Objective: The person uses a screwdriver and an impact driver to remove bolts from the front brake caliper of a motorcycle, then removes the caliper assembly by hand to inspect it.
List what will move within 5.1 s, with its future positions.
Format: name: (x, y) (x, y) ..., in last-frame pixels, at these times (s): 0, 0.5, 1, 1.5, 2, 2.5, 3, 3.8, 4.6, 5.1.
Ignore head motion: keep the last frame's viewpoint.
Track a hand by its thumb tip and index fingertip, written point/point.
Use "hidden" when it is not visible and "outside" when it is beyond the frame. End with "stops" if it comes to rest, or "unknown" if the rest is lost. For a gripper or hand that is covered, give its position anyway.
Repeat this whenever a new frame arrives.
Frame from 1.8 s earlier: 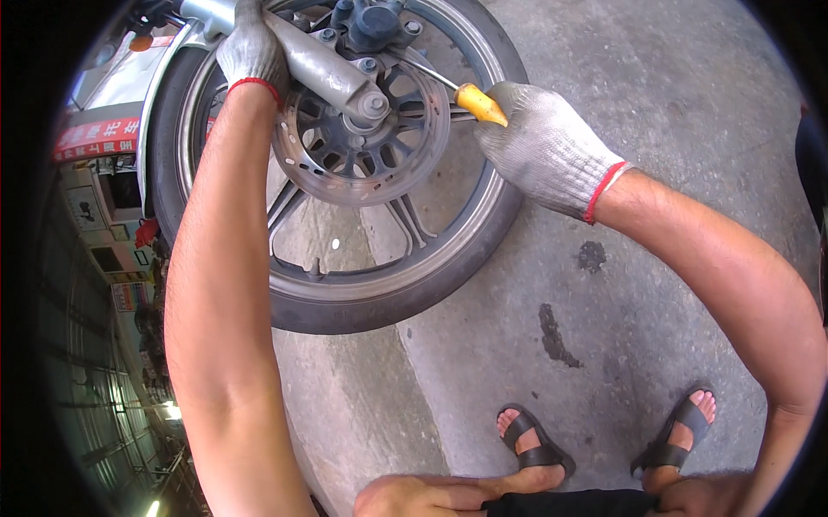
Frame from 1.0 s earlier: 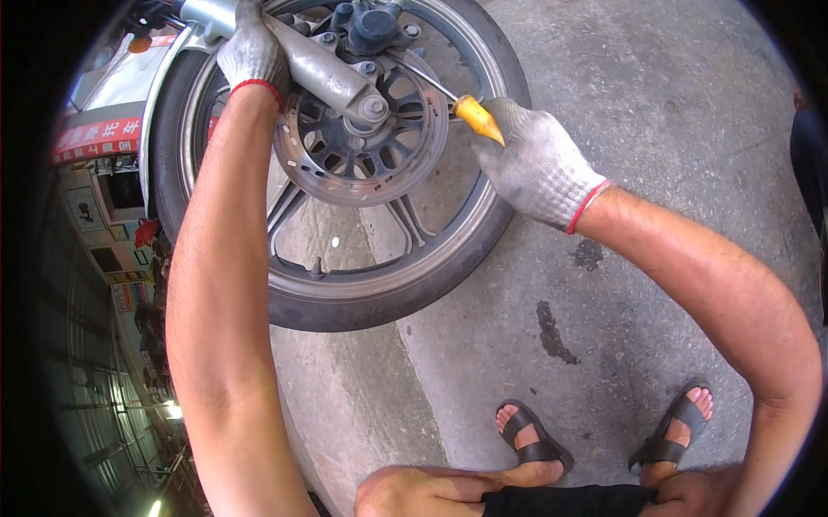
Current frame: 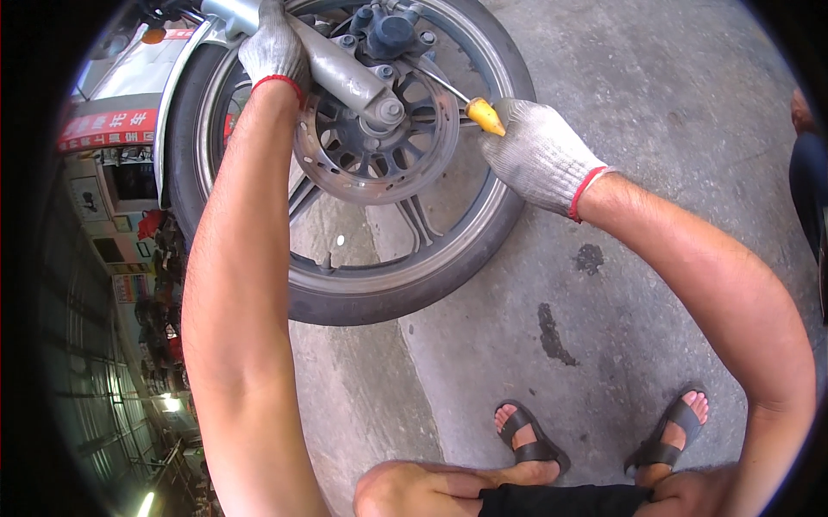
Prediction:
yellow-handled screwdriver: (479, 110) (479, 117) (478, 91) (482, 109) (483, 95) (589, 224) (607, 285) (490, 308) hidden hidden
left hand: outside/(287, 23) outside/(279, 27) outside/(291, 24) (265, 1)/(294, 17) (279, 6)/(282, 30) outside/(493, 481) (499, 488)/(503, 473) (475, 501)/(489, 493) (310, 471)/(315, 471) (267, 475)/(272, 478)
right hand: (490, 137)/(500, 130) (489, 145)/(498, 135) (486, 128)/(498, 134) (492, 136)/(505, 135) (493, 130)/(506, 139) (599, 248)/(595, 227) (634, 297)/(634, 283) outside (308, 331)/(323, 322) (249, 327)/(253, 325)

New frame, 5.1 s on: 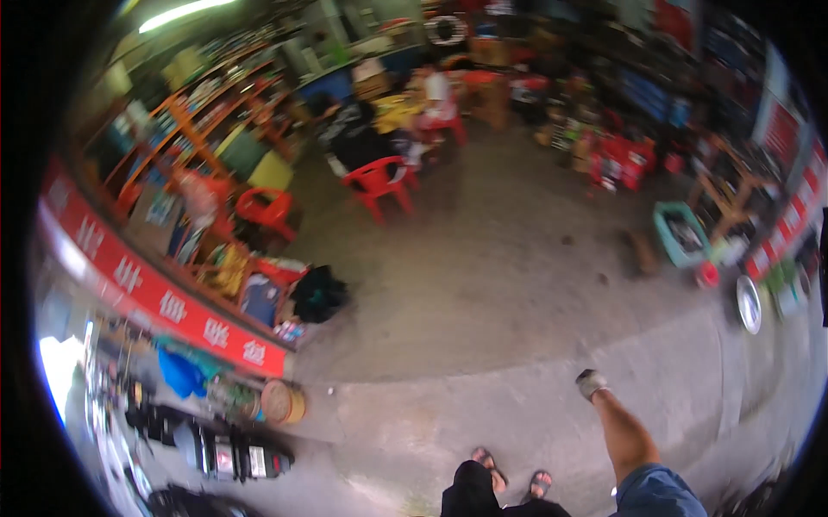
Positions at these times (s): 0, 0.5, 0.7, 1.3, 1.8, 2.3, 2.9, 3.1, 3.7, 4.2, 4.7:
left hand: (445, 509)/(444, 512) (389, 372)/(393, 378) (378, 301)/(381, 307) (313, 288)/(317, 291) (281, 201)/(283, 204) (269, 179)/(272, 181) (281, 146)/(282, 147) (285, 137)/(286, 140) (290, 132)/(290, 134) (319, 82)/(319, 86) (318, 86)/(319, 86)
right hand: (600, 384)/(601, 382) (535, 362)/(538, 365) (525, 333)/(529, 337) (351, 198)/(357, 201) (303, 167)/(305, 172) (290, 145)/(292, 147) (328, 146)/(330, 147) (327, 152)/(328, 154) (321, 136)/(323, 137) (323, 134)/(326, 134) (331, 124)/(334, 125)

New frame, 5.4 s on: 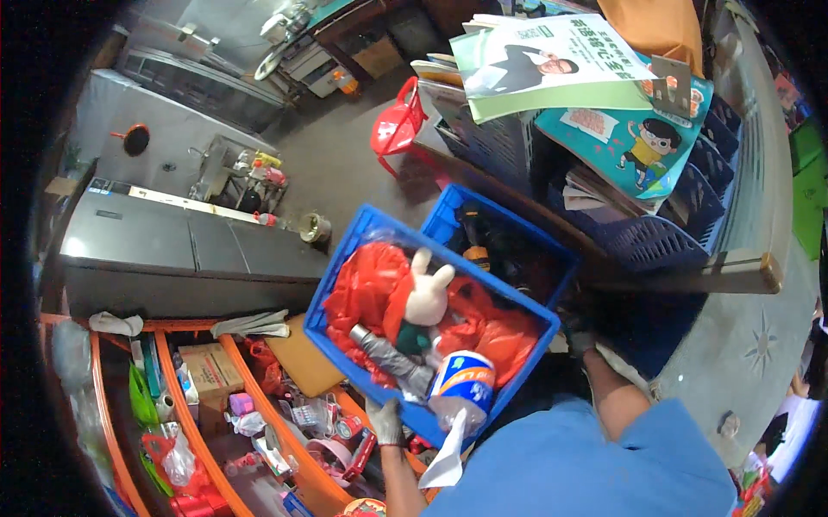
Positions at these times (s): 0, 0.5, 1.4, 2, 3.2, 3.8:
blue crate with red bags and toy rabbit: (431, 333) (424, 353) (421, 359) (414, 353) outside hidden
orange and black impact driver: (474, 235) (474, 235) (471, 224) (502, 283) outside outside
left hand: (394, 398)/(386, 388) (389, 425)/(381, 418) (401, 430)/(389, 422) (389, 404)/(382, 394) (625, 510)/(623, 511) outside
right hand: (565, 332)/(566, 323) (530, 298)/(538, 293) (482, 245)/(490, 243) (543, 291)/(544, 259) outside outside

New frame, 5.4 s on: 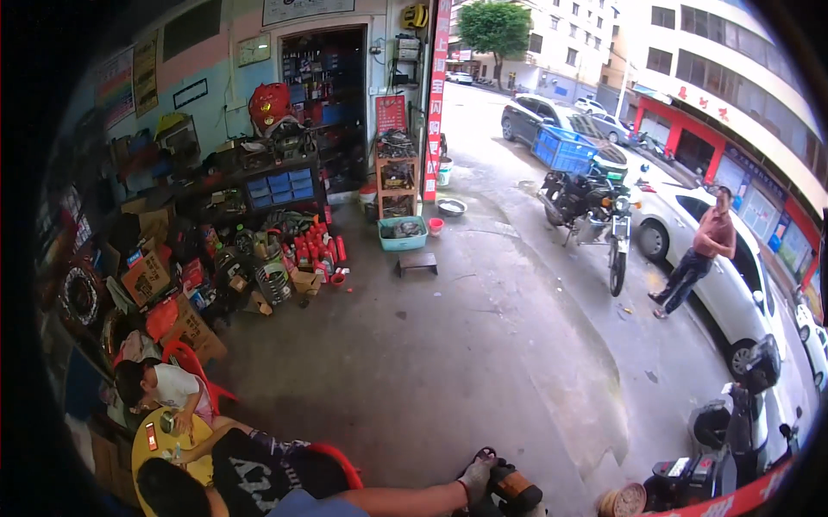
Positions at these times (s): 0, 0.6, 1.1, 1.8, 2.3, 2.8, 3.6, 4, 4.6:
orange and black impact driver: (515, 489) (499, 302) (499, 225) (469, 195) (466, 197) (454, 227) (450, 229) (451, 227) (455, 224)
left hand: (496, 457)/(509, 463) (474, 295)/(479, 294) (482, 220)/(486, 219) (456, 190)/(459, 190) (418, 210)/(416, 214) (390, 227)/(386, 228) (381, 225)/(377, 226) stops
right hand: (493, 494)/(493, 480) (495, 314)/(489, 304) (496, 234)/(490, 226) (473, 200)/(469, 200) (461, 197)/(464, 199) (448, 225)/(451, 228) stops

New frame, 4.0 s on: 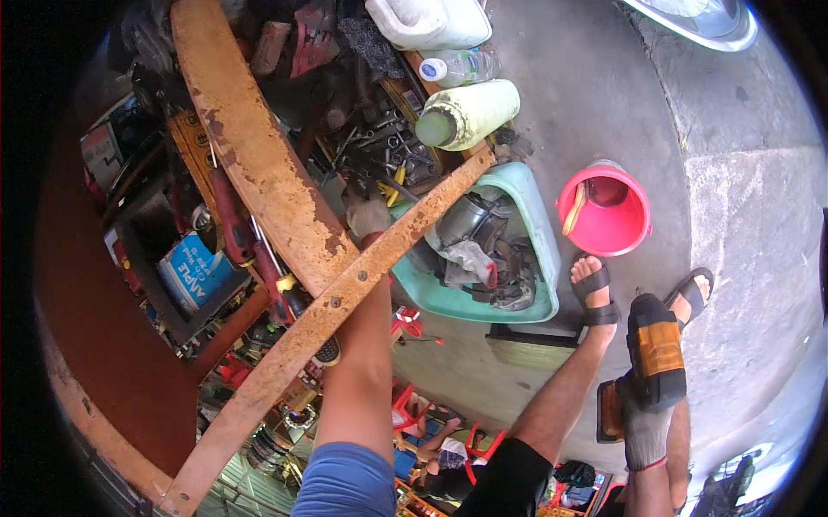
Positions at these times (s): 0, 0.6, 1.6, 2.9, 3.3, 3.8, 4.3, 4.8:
orange and black impact driver: (656, 352) (678, 359) (602, 476) (579, 405) (598, 374) (586, 378) (620, 370) (599, 393)
long metal socket: hidden hidden (520, 432) (527, 368) (542, 309) (529, 311) (571, 307) (541, 327)
left hand: (380, 186)/(370, 180) (362, 179)/(355, 178) (483, 419)/(513, 418) (511, 347)/(535, 358) (478, 270)/(492, 268) (390, 170)/(378, 170) (443, 235)/(432, 239) (463, 298)/(456, 294)
right hand: (626, 385)/(636, 370) (636, 392)/(652, 375) (579, 500)/(585, 484) (572, 429)/(577, 415) (583, 404)/(587, 384) (577, 402)/(580, 377) (601, 395)/(605, 372) (586, 419)/(588, 404)

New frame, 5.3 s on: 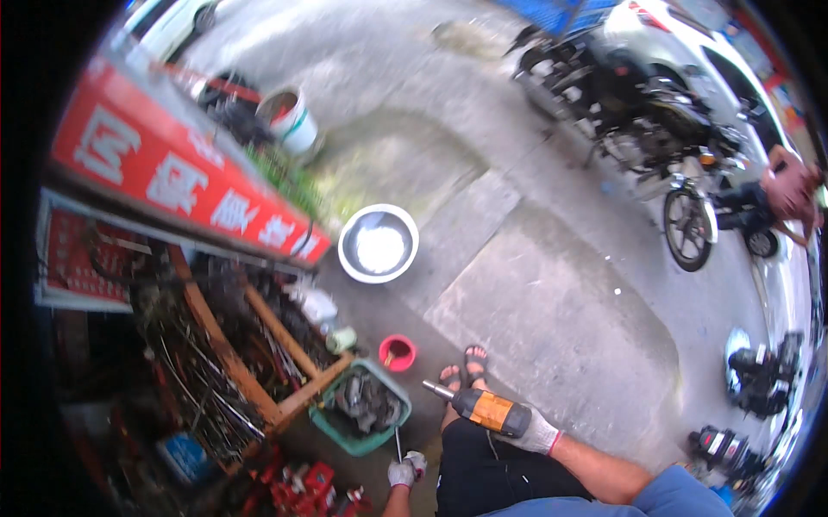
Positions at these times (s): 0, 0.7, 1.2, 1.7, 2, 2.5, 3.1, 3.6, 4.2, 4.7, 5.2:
orange and black impact driver: (492, 412) (649, 424) (699, 436) (716, 425) (735, 386) (762, 287) (736, 216) (703, 213) (691, 207) (689, 218) (695, 217)
long metal socket: (437, 389) (649, 385) (706, 405) (720, 404) (736, 367) (755, 269) (727, 212) (691, 213) (683, 211) (686, 222) (691, 218)
L-shaped metal wrench: (399, 446) (522, 357) (651, 346) (725, 315) (730, 305) (714, 257) (710, 245) (680, 245) (669, 227) (701, 226) (701, 226)
left hand: (408, 458)/(408, 453) (494, 370)/(479, 361) (624, 357)/(611, 348) (710, 321)/(701, 315) (718, 312)/(710, 307) (707, 268)/(699, 271) (710, 249)/(703, 256) (685, 249)/(683, 254) (668, 236)/(663, 236) (685, 221)/(683, 218) (694, 217)/(692, 214)
right hand: (493, 438)/(494, 422) (637, 443)/(641, 432) (691, 441)/(693, 437) (710, 426)/(712, 425) (729, 390)/(731, 389) (758, 294)/(759, 289) (739, 224)/(736, 219) (707, 222)/(705, 220) (695, 218)/(692, 215) (695, 225)/(690, 221) (698, 227)/(693, 223)

